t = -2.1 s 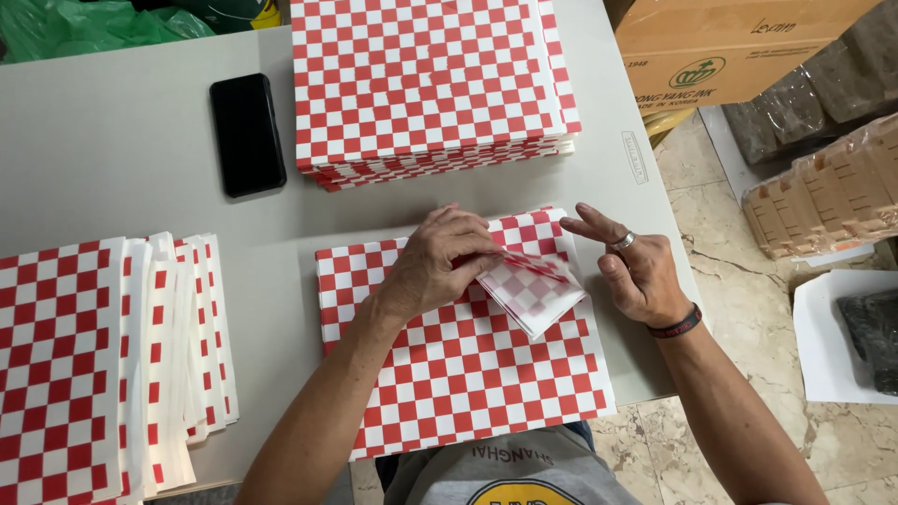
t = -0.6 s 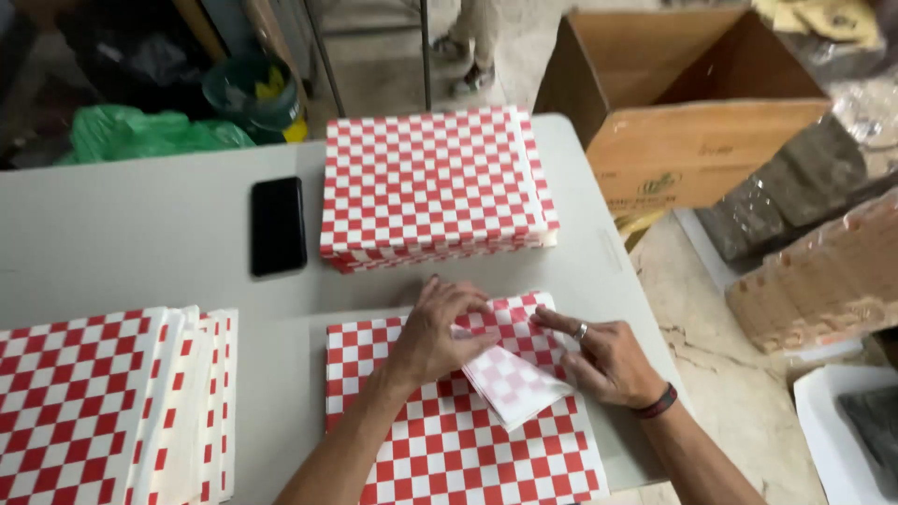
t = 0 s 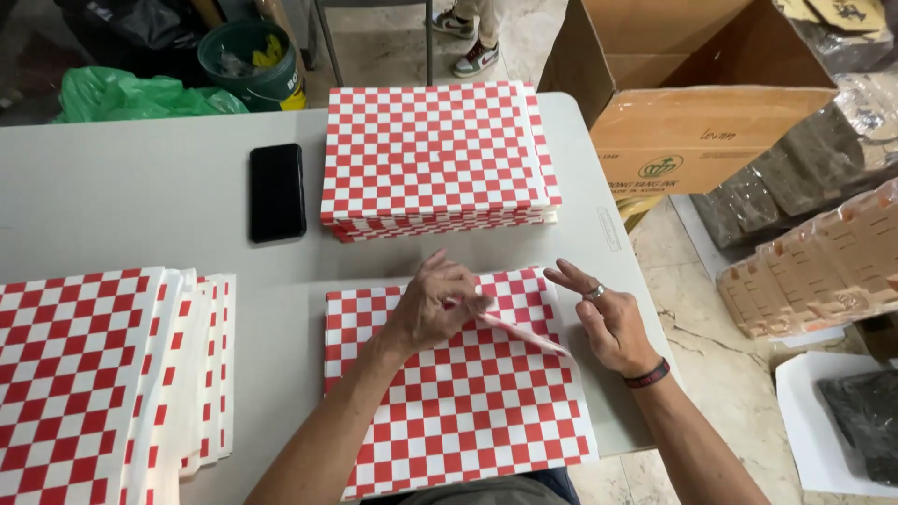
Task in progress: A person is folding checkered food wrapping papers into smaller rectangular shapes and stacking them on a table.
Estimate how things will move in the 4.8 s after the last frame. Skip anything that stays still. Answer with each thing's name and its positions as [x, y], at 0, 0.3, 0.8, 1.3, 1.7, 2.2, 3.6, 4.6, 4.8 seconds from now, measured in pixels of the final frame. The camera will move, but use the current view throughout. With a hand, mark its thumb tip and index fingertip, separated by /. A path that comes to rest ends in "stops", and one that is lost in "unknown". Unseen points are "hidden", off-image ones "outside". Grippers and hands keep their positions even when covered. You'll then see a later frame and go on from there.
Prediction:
left hand: [496, 304]/[482, 315] [495, 312]/[474, 311] [496, 300]/[488, 264] [494, 303]/[477, 309] [498, 299]/[488, 278] [495, 286]/[476, 307] [515, 355]/[506, 345] [512, 347]/[487, 346] [507, 353]/[516, 313]
right hand: [587, 307]/[562, 262] [567, 302]/[546, 269] [581, 310]/[555, 262] [559, 319]/[533, 279] [586, 303]/[559, 259] [569, 304]/[546, 269] [539, 296]/[539, 298] [543, 297]/[545, 308] [536, 298]/[542, 309]

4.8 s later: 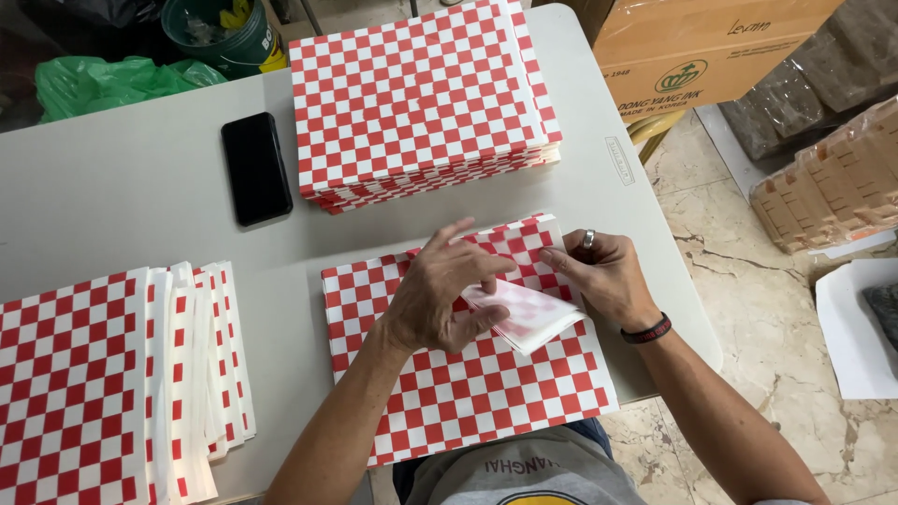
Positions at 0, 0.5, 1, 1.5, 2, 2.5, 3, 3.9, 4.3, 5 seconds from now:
left hand: [508, 318]/[515, 272] [518, 324]/[514, 277] [478, 257]/[491, 242] [497, 271]/[481, 267] [497, 267]/[486, 227] [497, 259]/[474, 267] [488, 243]/[475, 272] [498, 261]/[485, 231] [494, 261]/[484, 252] [492, 264]/[473, 265]
right hand: [539, 251]/[547, 262] [538, 247]/[545, 266] [546, 278]/[521, 265] [572, 255]/[534, 224] [594, 254]/[560, 217] [569, 267]/[536, 228] [575, 258]/[543, 220] [595, 250]/[563, 206] [594, 249]/[564, 209] [569, 256]/[538, 222]

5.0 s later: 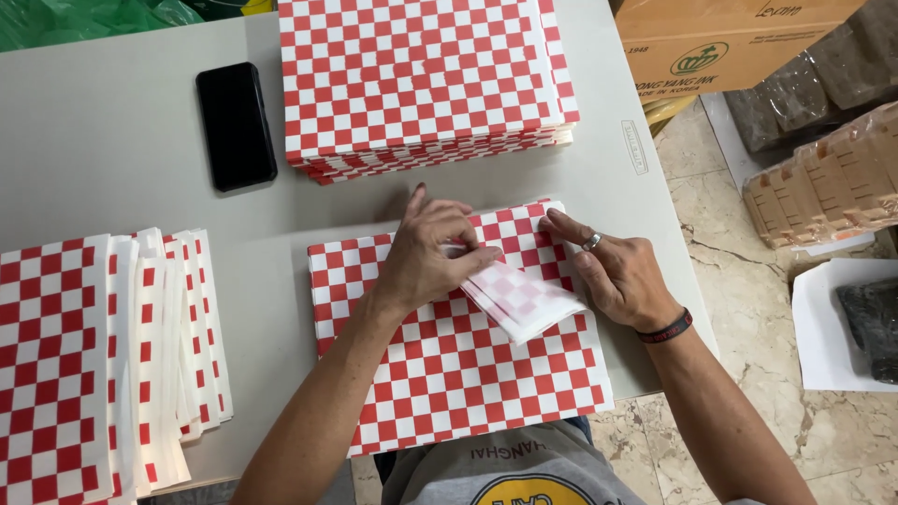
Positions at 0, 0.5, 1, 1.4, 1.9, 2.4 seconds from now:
left hand: [496, 253]/[474, 253] [499, 257]/[488, 235] [494, 247]/[486, 243] [495, 234]/[486, 241] [501, 260]/[514, 247] [500, 254]/[512, 235]
right hand: [581, 252]/[549, 212] [585, 249]/[554, 202] [584, 264]/[548, 214] [618, 256]/[587, 198] [574, 272]/[556, 257] [566, 266]/[546, 251]

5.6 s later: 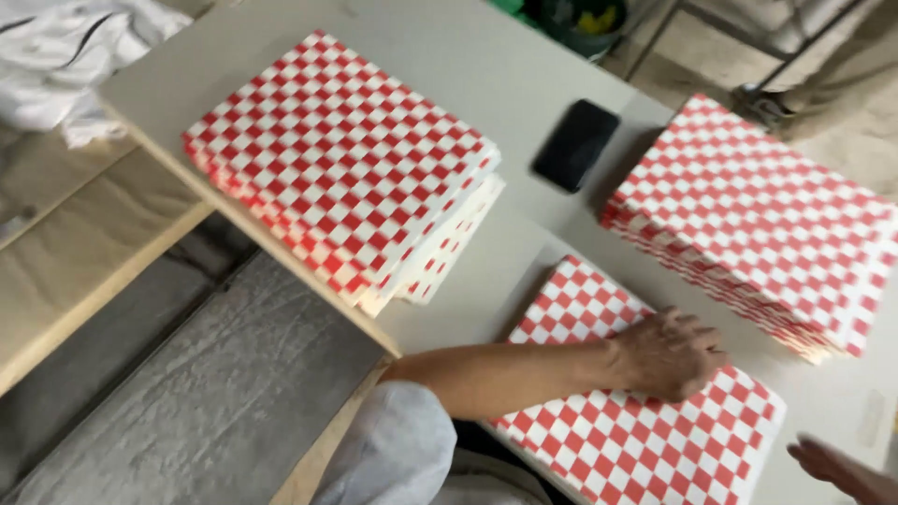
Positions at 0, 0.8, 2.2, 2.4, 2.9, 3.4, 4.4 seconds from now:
red-and-white checkered paper sheets: [638, 414] [644, 414] [614, 411] [645, 422] [633, 408] [641, 408] [650, 413]
left hand: [702, 372]/[703, 367] [573, 358]/[567, 306] [714, 396]/[721, 359] [760, 418]/[765, 385] [723, 402]/[723, 385] [728, 386]/[700, 382] [748, 365]/[710, 378]
right hand: [783, 459]/[801, 432] [747, 469]/outside [767, 439]/[788, 397] [788, 475]/[793, 422] [855, 472]/[839, 410] [803, 454]/[791, 400] [844, 475]/[825, 410]

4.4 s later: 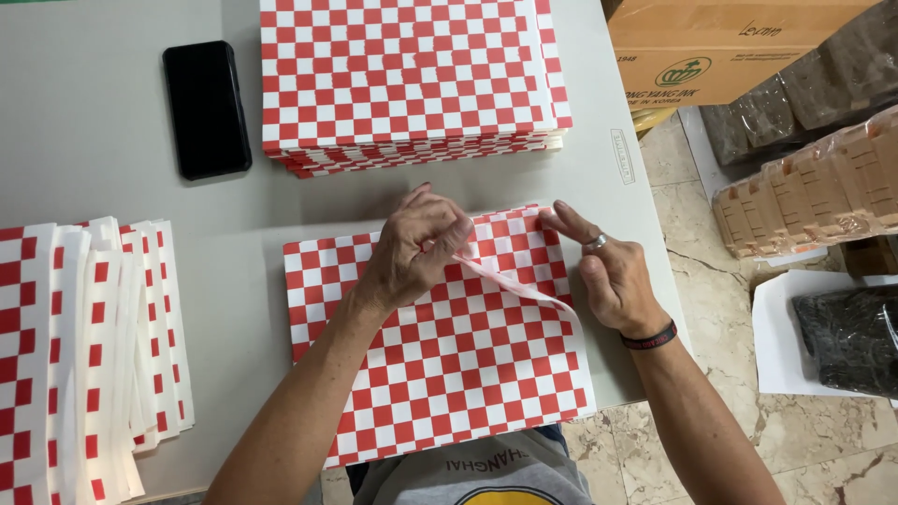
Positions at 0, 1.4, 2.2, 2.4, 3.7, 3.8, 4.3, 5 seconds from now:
left hand: [473, 226]/[465, 254] [492, 245]/[463, 263] [487, 246]/[464, 263] [488, 252]/[477, 251] [480, 257]/[486, 245] [479, 257]/[487, 242] [480, 254]/[491, 235] [477, 255]/[486, 246]
right hand: [595, 258]/[560, 203] [573, 267]/[549, 213] [566, 271]/[540, 214] [585, 280]/[552, 208] [560, 247]/[557, 258] [558, 247]/[559, 259] [550, 252]/[559, 261] [549, 257]/[552, 263]

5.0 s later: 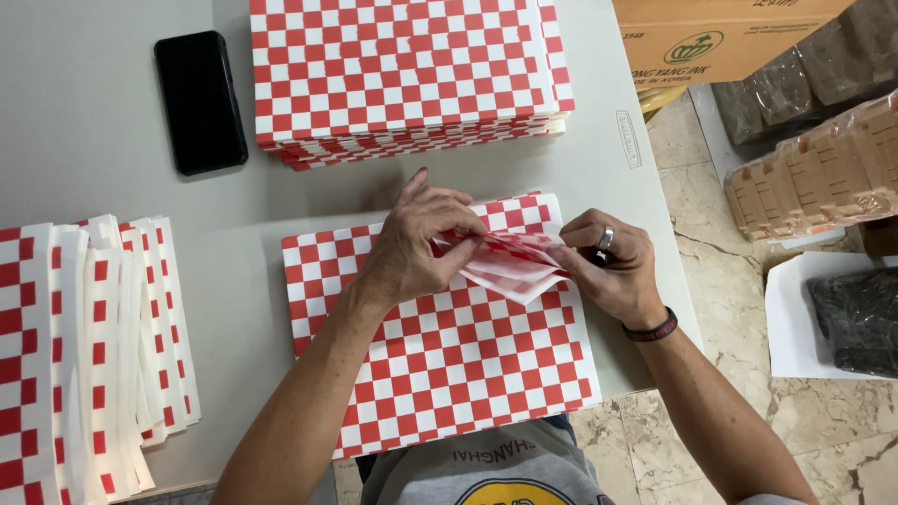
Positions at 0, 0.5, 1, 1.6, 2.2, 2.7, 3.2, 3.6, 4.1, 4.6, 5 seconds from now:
left hand: [476, 244]/[485, 234] [483, 234]/[464, 251] [485, 239]/[468, 248] [488, 233]/[463, 250] [489, 231]/[467, 245] [490, 247]/[478, 235] [473, 243]/[470, 248] [487, 241]/[463, 253] [482, 221]/[465, 258] [492, 242]/[481, 199] [493, 236]/[464, 251]
right hand: [549, 245]/[553, 250] [593, 244]/[559, 212] [578, 264]/[543, 206] [585, 255]/[548, 200] [571, 256]/[541, 206] [612, 243]/[582, 182] [607, 241]/[575, 183] [573, 252]/[542, 203] [586, 238]/[557, 188] [605, 238]/[574, 183] [575, 243]/[548, 195]

